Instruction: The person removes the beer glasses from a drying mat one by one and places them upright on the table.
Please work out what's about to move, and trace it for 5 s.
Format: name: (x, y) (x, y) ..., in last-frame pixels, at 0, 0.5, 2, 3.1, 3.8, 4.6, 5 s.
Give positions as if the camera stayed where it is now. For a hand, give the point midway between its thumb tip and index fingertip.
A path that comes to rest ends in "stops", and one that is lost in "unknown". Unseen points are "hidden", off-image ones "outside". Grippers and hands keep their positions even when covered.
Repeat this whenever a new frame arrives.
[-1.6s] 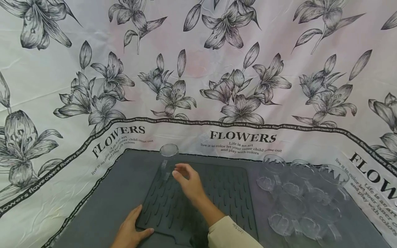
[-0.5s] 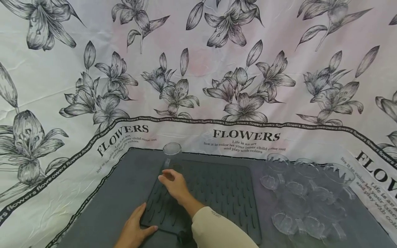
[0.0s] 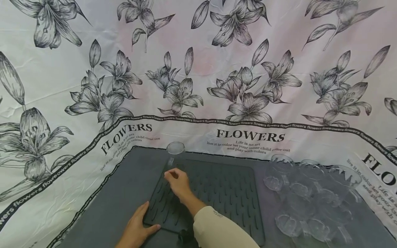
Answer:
clear beer glass with handle: (176, 159) (176, 158) (183, 164) (219, 176) (241, 177) (250, 187) (243, 187)
left hand: (158, 212) (159, 212) (159, 212) (160, 212) (159, 212) (173, 193) (204, 180)
right hand: (168, 172) (173, 166) (182, 180) (220, 200) (244, 203) (249, 213) (242, 215)

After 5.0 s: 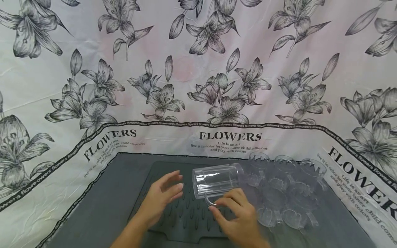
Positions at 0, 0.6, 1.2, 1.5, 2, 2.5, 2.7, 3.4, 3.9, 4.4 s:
clear beer glass with handle: (218, 180) (213, 185) (211, 182) (211, 182) (208, 184) (216, 182) (223, 178) (267, 162) (295, 161) (318, 163)
left hand: (184, 178) (197, 180) (194, 182) (196, 188) (199, 194) (191, 192) (182, 190) (155, 192) (143, 200) (143, 212)
right hand: (216, 205) (216, 205) (230, 193) (231, 190) (227, 192) (229, 196) (237, 193) (279, 178) (306, 176) (329, 177)

